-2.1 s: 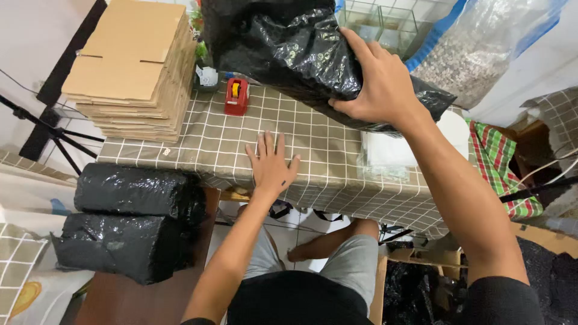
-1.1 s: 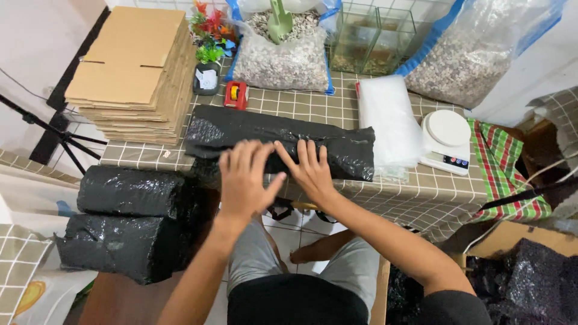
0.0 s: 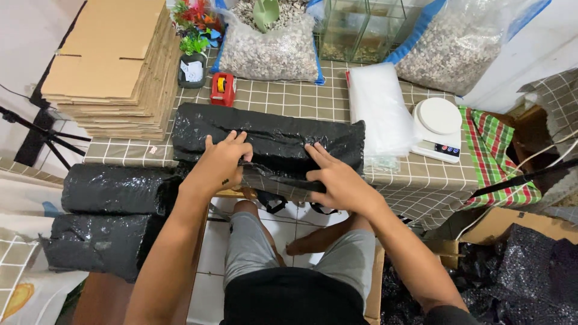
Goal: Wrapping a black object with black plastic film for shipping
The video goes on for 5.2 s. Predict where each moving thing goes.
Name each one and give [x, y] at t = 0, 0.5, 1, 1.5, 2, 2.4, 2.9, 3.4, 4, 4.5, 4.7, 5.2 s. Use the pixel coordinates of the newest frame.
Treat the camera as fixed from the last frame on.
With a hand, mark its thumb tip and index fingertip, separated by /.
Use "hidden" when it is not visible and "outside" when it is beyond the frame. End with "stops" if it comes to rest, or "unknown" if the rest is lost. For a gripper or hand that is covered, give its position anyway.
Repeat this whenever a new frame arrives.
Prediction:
left hand: [239, 169]/[243, 166] [282, 188]/[266, 179] [273, 174]/[269, 175] [276, 164]/[274, 165] [236, 144]/[238, 137] [232, 123]/[233, 126] [265, 129]/[266, 114] [292, 138]/[290, 114] [292, 135]/[286, 116] [274, 119]/[284, 101] [272, 130]/[276, 103] [274, 132]/[271, 113]
right hand: [314, 196]/[310, 183] [307, 191]/[305, 183] [308, 195]/[310, 184] [309, 189]/[313, 182] [312, 156]/[313, 152] [314, 153]/[314, 150] [315, 148]/[312, 142] [325, 167]/[338, 144] [369, 156]/[369, 155] [289, 139]/[286, 118] stops

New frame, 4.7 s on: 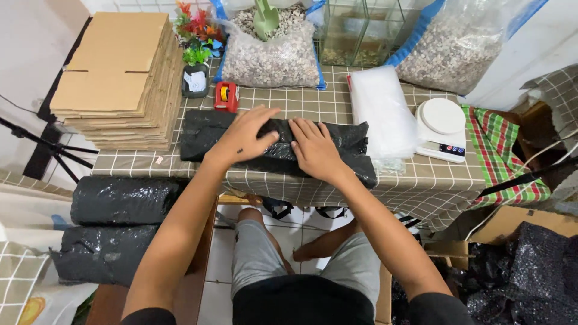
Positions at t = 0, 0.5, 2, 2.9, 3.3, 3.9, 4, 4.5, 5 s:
left hand: [277, 136]/[281, 110] [279, 139]/[275, 120] [223, 97]/[218, 104] [223, 116]/[225, 119] [243, 98]/[246, 96] [279, 143]/[281, 143] stops
right hand: [294, 144]/[290, 122] [296, 142]/[289, 122] [285, 143]/[276, 131] [285, 142]/[276, 131] [290, 139]/[279, 128] [295, 138]/[293, 128] stops

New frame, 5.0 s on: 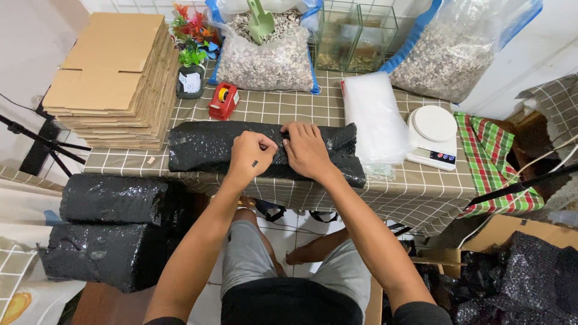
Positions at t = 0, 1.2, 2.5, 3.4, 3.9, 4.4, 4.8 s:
long package wrapped in black plastic film: [265, 152] [265, 152] [260, 153] [255, 153] [242, 147] [217, 83] [234, 90]
left hand: [270, 145]/[274, 145] [282, 171]/[278, 144] [230, 188]/[218, 180] [275, 180]/[260, 161] [268, 166]/[249, 150] [268, 138]/[235, 118] [262, 134]/[239, 117]
right hand: [284, 142]/[284, 133] [284, 143]/[284, 132] [248, 181]/[245, 126] [264, 154]/[258, 136] [257, 144]/[256, 100] [265, 149]/[260, 85] [271, 145]/[272, 99]

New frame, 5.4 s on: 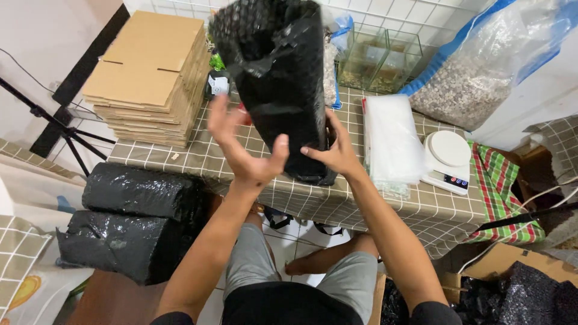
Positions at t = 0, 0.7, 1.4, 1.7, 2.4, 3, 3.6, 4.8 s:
long package wrapped in black plastic film: [282, 90] [307, 107] [305, 112] [306, 121] [307, 115] [308, 120] [305, 117] [301, 136]
left hand: [288, 136]/[236, 104] [307, 147]/[273, 97] [298, 112]/[274, 77] [295, 107]/[295, 89] [303, 112]/[271, 63] [307, 127]/[309, 108] [300, 95]/[288, 72] [289, 113]/[299, 122]
right hand: [303, 151]/[319, 106] [307, 167]/[316, 133] [322, 107]/[334, 83] [320, 110]/[328, 97] [310, 101]/[316, 92] [321, 102]/[323, 91] [325, 81]/[317, 85] [306, 136]/[299, 125]

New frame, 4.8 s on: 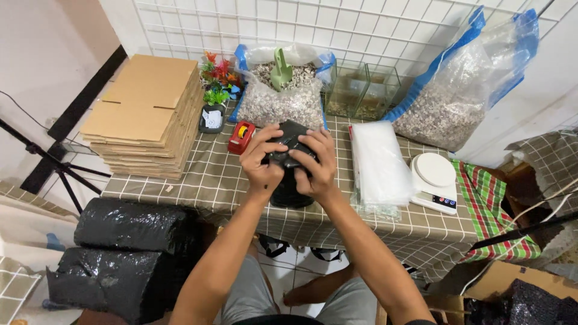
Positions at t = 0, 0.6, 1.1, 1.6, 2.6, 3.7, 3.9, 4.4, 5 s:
left hand: [278, 142]/[288, 150] [248, 140]/[250, 146] [265, 143]/[264, 155] [258, 135]/[266, 142] [267, 135]/[271, 150] [267, 141]/[268, 148] [267, 139]/[268, 148] [269, 151]/[272, 168] [269, 151]/[273, 166]
right hand: [295, 162]/[288, 153] [287, 165]/[279, 157] [286, 164]/[278, 151] [284, 146]/[280, 128] [278, 127]/[270, 125] [300, 144]/[287, 136] [302, 147]/[292, 140] [280, 158]/[294, 147] [279, 166]/[291, 152]

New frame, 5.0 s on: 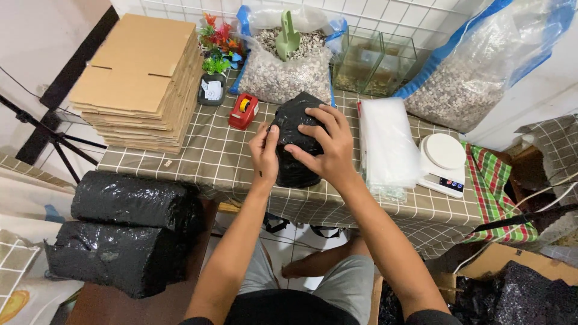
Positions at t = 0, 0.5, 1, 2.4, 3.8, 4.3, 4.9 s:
left hand: [274, 127]/[278, 143] [281, 126]/[284, 120] [281, 124]/[281, 118] [236, 105]/[232, 112] [237, 124]/[238, 125] [266, 136]/[271, 126] [277, 137]/[271, 102]
right hand: [286, 143]/[300, 129] [292, 144]/[304, 132] [292, 145]/[281, 139] stops

